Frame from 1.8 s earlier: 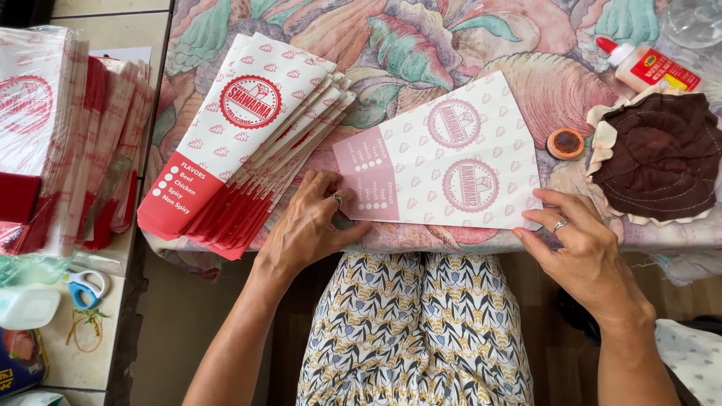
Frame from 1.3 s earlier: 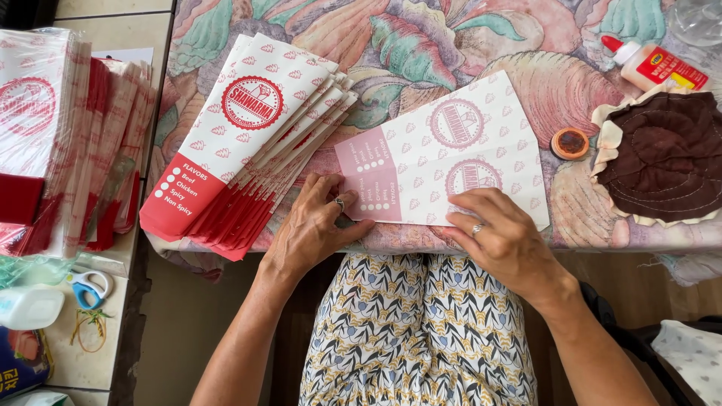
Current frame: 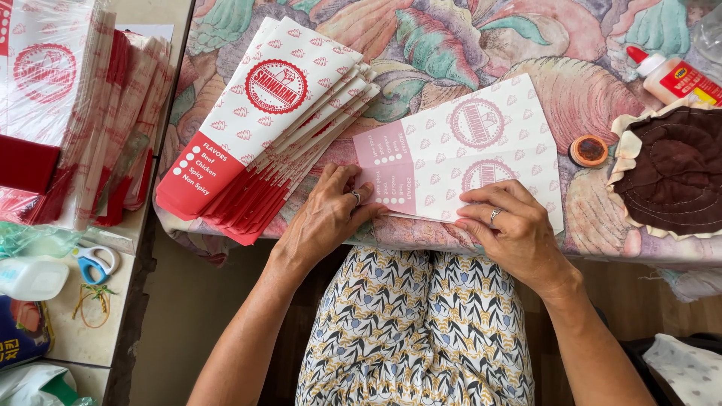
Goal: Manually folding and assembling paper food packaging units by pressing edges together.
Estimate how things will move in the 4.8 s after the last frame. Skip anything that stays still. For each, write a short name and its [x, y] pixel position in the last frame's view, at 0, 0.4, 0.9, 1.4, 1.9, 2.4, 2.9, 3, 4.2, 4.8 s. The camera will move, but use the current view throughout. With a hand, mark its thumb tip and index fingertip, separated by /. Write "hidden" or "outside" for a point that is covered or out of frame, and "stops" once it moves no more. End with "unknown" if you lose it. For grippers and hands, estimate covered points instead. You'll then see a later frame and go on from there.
left hand: [384, 210]/[375, 187] [383, 208]/[375, 187] [386, 219]/[373, 186] [381, 206]/[377, 205] [379, 209]/[374, 201] [379, 198]/[370, 201] [377, 199]/[366, 204] [377, 199]/[365, 206] [403, 242]/[406, 207] [433, 276]/[429, 208]
right hand: [457, 217]/[459, 213] [456, 212]/[458, 211] [427, 213]/[431, 214] [425, 210]/[428, 212] [420, 213]/[424, 215] [421, 207]/[425, 210] [426, 206]/[426, 205] [426, 205]/[427, 205] [457, 216]/[459, 215] [461, 212]/[459, 207]

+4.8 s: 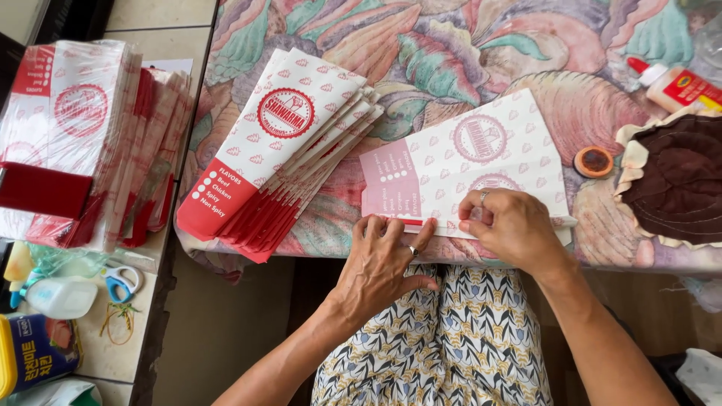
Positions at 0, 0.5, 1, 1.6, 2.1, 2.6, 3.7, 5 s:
red and white shawarma paper wrapper: [468, 173] [468, 175] [471, 175] [471, 173] [471, 173] [469, 171] [464, 174] [454, 177]
small round orange cap: [593, 161] [593, 161] [593, 161] [593, 161] [593, 161] hidden [510, 234] [407, 213]
left hand: [440, 288]/[434, 221] [434, 295]/[456, 221] [434, 291]/[461, 218] [429, 279]/[458, 217] [430, 278]/[457, 218] [418, 273]/[459, 220] [418, 263]/[455, 220] [424, 262]/[415, 212]
right hand: [466, 225]/[463, 219] [498, 227]/[499, 227] [510, 233]/[523, 229] [529, 227]/[537, 223] [589, 212]/[581, 205] [472, 239]/[467, 232] [493, 241]/[495, 230] [410, 220]/[402, 186]

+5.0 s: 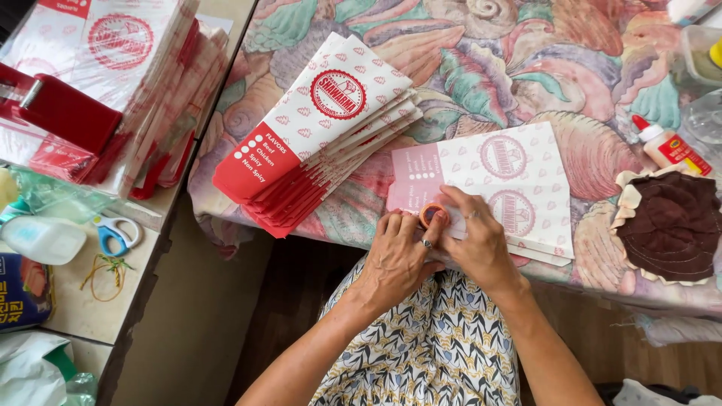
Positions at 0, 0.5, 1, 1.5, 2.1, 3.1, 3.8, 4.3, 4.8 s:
red and white shawarma paper wrapper: [487, 188] [490, 189] [488, 191] [492, 190] [494, 177] [483, 147] [496, 202] stops
small round orange cap: [433, 215] hidden hidden hidden [363, 196] stops
left hand: [439, 265]/[442, 215] [472, 246]/[468, 227] [430, 224]/[436, 212] [378, 203]/[383, 197] [462, 256]/[461, 236] [477, 241]/[460, 206] [426, 210]/[434, 205] [414, 203]/[426, 204] [417, 202]/[436, 201]
right hand: [437, 222]/[441, 188] [479, 245]/[482, 234] [476, 247]/[483, 235] [476, 249]/[483, 234] [479, 222]/[483, 224] [493, 158]/[498, 153] [472, 215]/[473, 215] [543, 240]/[533, 241] [542, 244]/[540, 238]

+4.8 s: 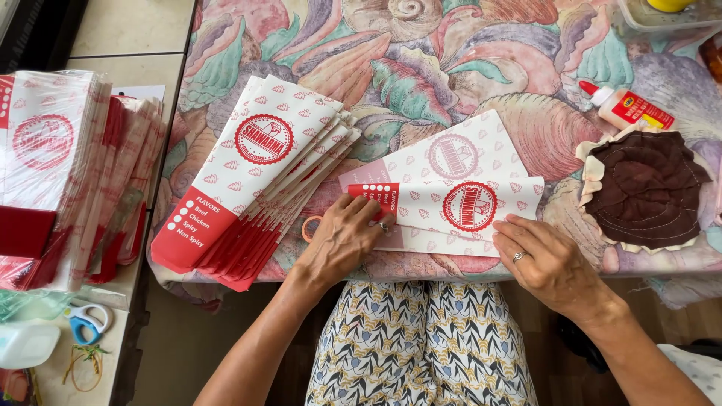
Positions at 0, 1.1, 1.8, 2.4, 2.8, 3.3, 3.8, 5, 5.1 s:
red and white shawarma paper wrapper: [449, 208] [446, 209] [470, 202] [466, 198] [443, 204] [464, 201] [436, 207] [448, 207] [449, 206]
small round orange cap: [312, 229] [312, 229] [334, 204] [349, 187] [512, 175] [348, 195] hidden [579, 243] [581, 241]
left hand: [371, 221]/[388, 216] [457, 289]/[438, 217] [445, 284]/[440, 226] [443, 279]/[440, 224] [447, 287]/[441, 221] [442, 284]/[439, 234] [444, 285]/[446, 224] [419, 226]/[446, 212] [407, 219]/[452, 215]
right hand: [501, 239]/[496, 235] [492, 258]/[491, 241] [360, 211]/[352, 202] [349, 198]/[336, 184] [508, 187]/[500, 171] [347, 205]/[337, 194] [424, 197]/[419, 183] [564, 244]/[576, 228] [567, 243]/[580, 225]

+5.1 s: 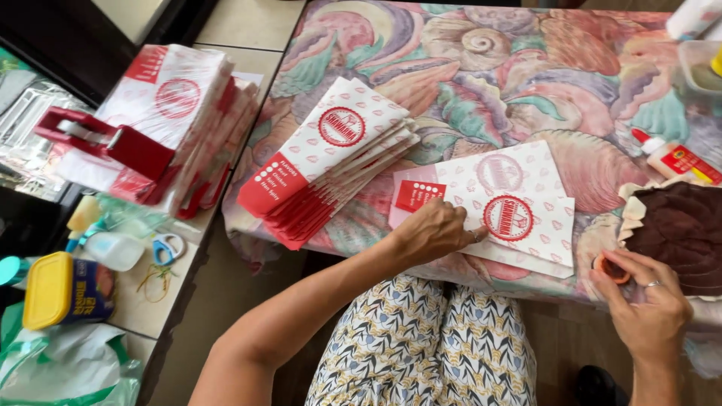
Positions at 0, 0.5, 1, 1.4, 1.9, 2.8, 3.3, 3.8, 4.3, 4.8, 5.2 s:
red and white shawarma paper wrapper: [490, 217] [379, 99] [327, 133] [321, 139] stops
red and white shawarma paper wrapper: [492, 175] [492, 175] [492, 175] [486, 202] stops
left hand: [449, 219]/[492, 224] [331, 132]/[332, 105] [318, 190]/[298, 149] [436, 240]/[436, 227] [445, 244]/[437, 238] [442, 234]/[435, 235] [432, 240]/[435, 231] [412, 228]/[410, 227] [410, 225]/[401, 223] [410, 222]/[399, 227] [403, 224]/[395, 214]
right hand: [598, 268]/[613, 252] [617, 268]/[617, 251] [585, 255]/[591, 239] [511, 265]/[508, 247] [509, 259]/[507, 249] [503, 251]/[505, 249] [448, 241]/[451, 240] [445, 240]/[448, 241] [447, 233]/[450, 238] [450, 233]/[452, 234] [450, 232]/[456, 233]

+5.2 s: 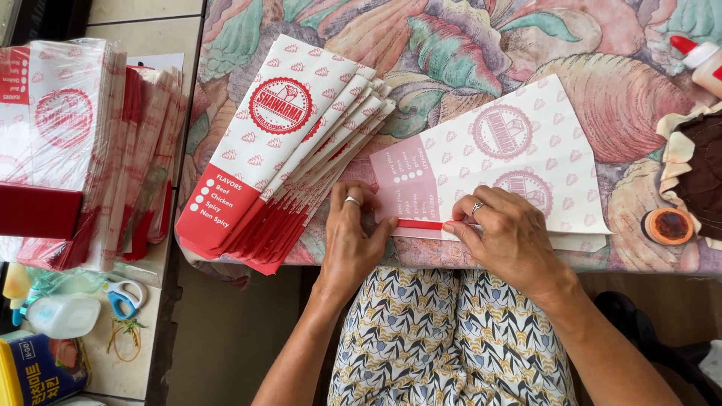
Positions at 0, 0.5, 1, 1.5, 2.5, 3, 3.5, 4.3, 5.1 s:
small round orange cap: [668, 226] [668, 226] [668, 226] [668, 226] [668, 226] [666, 230] [642, 237] [602, 247] [433, 227]
left hand: [392, 222]/[380, 213] [407, 258]/[427, 227] [462, 284]/[457, 223] [460, 298]/[465, 228] [456, 292]/[465, 226] [455, 297]/[462, 229] [457, 292]/[458, 227] [457, 284]/[460, 228] [462, 286]/[442, 215]
right hand: [450, 222]/[459, 224] [473, 232]/[484, 223] [497, 233]/[508, 226] [518, 239]/[534, 232] [585, 237]/[587, 234] [632, 235]/[660, 217] [504, 255]/[507, 247] [584, 255]/[599, 244] [424, 239]/[436, 187]

